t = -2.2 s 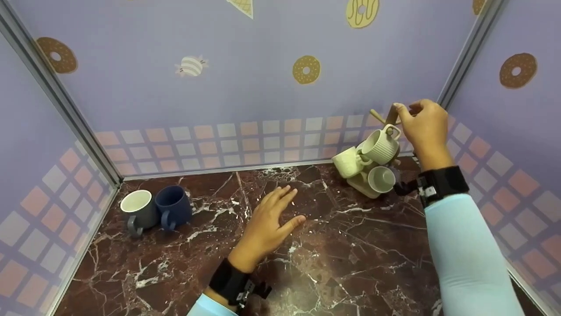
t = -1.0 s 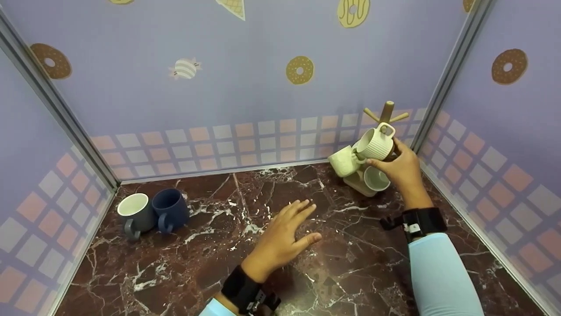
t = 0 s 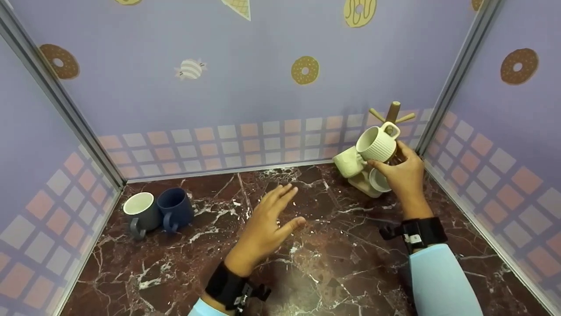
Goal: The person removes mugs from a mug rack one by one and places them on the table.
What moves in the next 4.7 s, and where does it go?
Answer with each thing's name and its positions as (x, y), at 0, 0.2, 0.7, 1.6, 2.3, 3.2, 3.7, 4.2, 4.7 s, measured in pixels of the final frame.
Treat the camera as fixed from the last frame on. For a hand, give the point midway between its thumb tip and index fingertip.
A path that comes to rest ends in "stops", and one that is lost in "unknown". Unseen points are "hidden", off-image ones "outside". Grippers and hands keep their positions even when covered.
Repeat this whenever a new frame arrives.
cream ribbed mug: (377, 143) (370, 146) (319, 159) (265, 184) (259, 184) (269, 195) (273, 187) (274, 180) (276, 181)
left hand: (297, 200) (282, 191) (246, 177) (259, 183) (256, 181) (263, 190) (257, 182) (251, 182) (258, 188)
right hand: (377, 147) (368, 150) (320, 164) (270, 187) (271, 185) (273, 187) (278, 180) (281, 181) (281, 185)

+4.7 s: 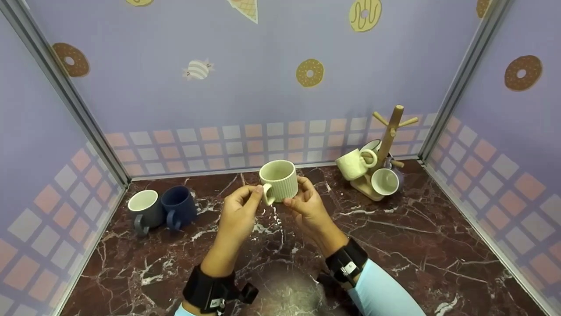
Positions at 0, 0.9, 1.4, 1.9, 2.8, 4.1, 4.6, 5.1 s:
cream ribbed mug: (279, 181) (265, 177) (224, 182) (215, 195) (210, 201) stops
left hand: (261, 187) (252, 186) (218, 190) (210, 201) (205, 207) (222, 181) (255, 176) (269, 183)
right hand: (284, 185) (281, 183) (268, 197) (252, 219) unknown

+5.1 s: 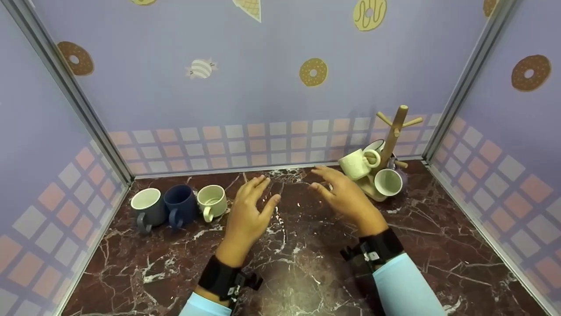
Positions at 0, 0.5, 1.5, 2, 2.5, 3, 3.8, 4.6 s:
purple mug with white interior: (390, 182) (390, 182) (390, 182) (390, 182) (383, 182) (378, 182) stops
cream speckled mug with round handle: (356, 164) (356, 164) (356, 164) (356, 164) (356, 160) (365, 155) (370, 154) (370, 154)
white ribbed mug with black handle: (376, 147) (376, 147) (376, 147) (376, 147) (389, 155) (402, 164) (406, 167) (405, 168)
left hand: (271, 183) (281, 188) (309, 209) (313, 214) stops
right hand: (308, 175) (339, 142) (396, 104) (395, 106) (392, 108) (394, 108) (393, 109) (418, 148)

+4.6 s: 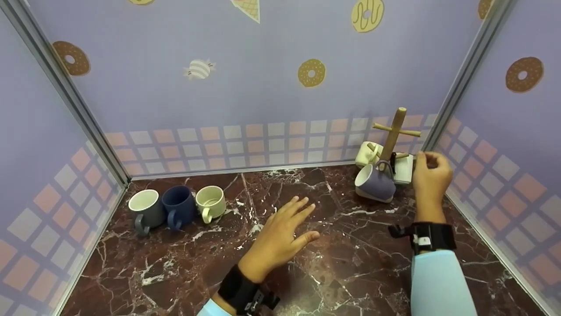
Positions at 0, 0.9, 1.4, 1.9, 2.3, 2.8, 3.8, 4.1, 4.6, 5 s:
purple mug with white interior: (375, 182) (375, 181) (373, 181) (373, 180) (373, 179) (368, 181) (304, 170) (287, 170) (269, 183) (267, 186)
right hand: (416, 148) (382, 180) (379, 183) (375, 184) (377, 183) (375, 184) (310, 177) (294, 179) (276, 193) (275, 193)

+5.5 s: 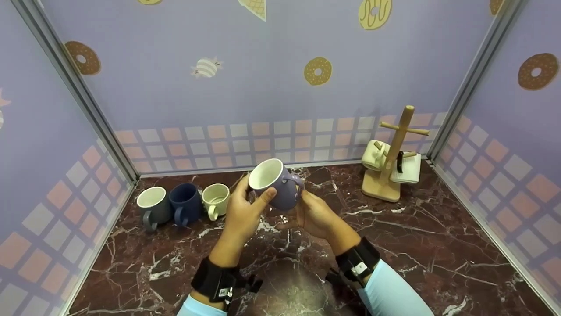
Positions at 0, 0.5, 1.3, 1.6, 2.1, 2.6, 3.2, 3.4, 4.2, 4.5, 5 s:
purple mug with white interior: (274, 183) (277, 185) (290, 178) (292, 177) (291, 180) (278, 179) (259, 190) (259, 192) (244, 191) stops
left hand: (266, 175) (268, 178) (262, 181) (269, 186) (273, 191) (264, 189) (250, 197) (249, 199) (238, 199) (238, 198) (241, 191)
right hand: (284, 180) (285, 185) (288, 186) (290, 187) (289, 189) (298, 178) (284, 196) (281, 200) (277, 205) (277, 204) (290, 193)

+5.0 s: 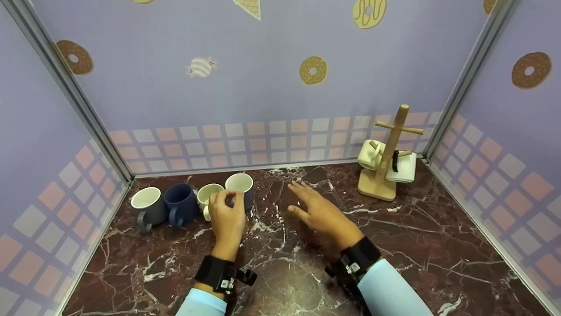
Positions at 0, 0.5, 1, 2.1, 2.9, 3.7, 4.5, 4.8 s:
cream speckled mug with round handle: (371, 154) (371, 154) (371, 154) (371, 154) (370, 155) (395, 154) (408, 163) (408, 162)
white ribbed mug with black handle: (401, 167) (401, 167) (401, 167) (401, 167) (401, 167) (397, 178) (388, 180) (389, 180)
left hand: (236, 191) (261, 185) (274, 188) (311, 211) (324, 222) (323, 222) unknown
right hand: (285, 193) (300, 182) (320, 168) (401, 102) (394, 106) (393, 108) (400, 105) (399, 104)

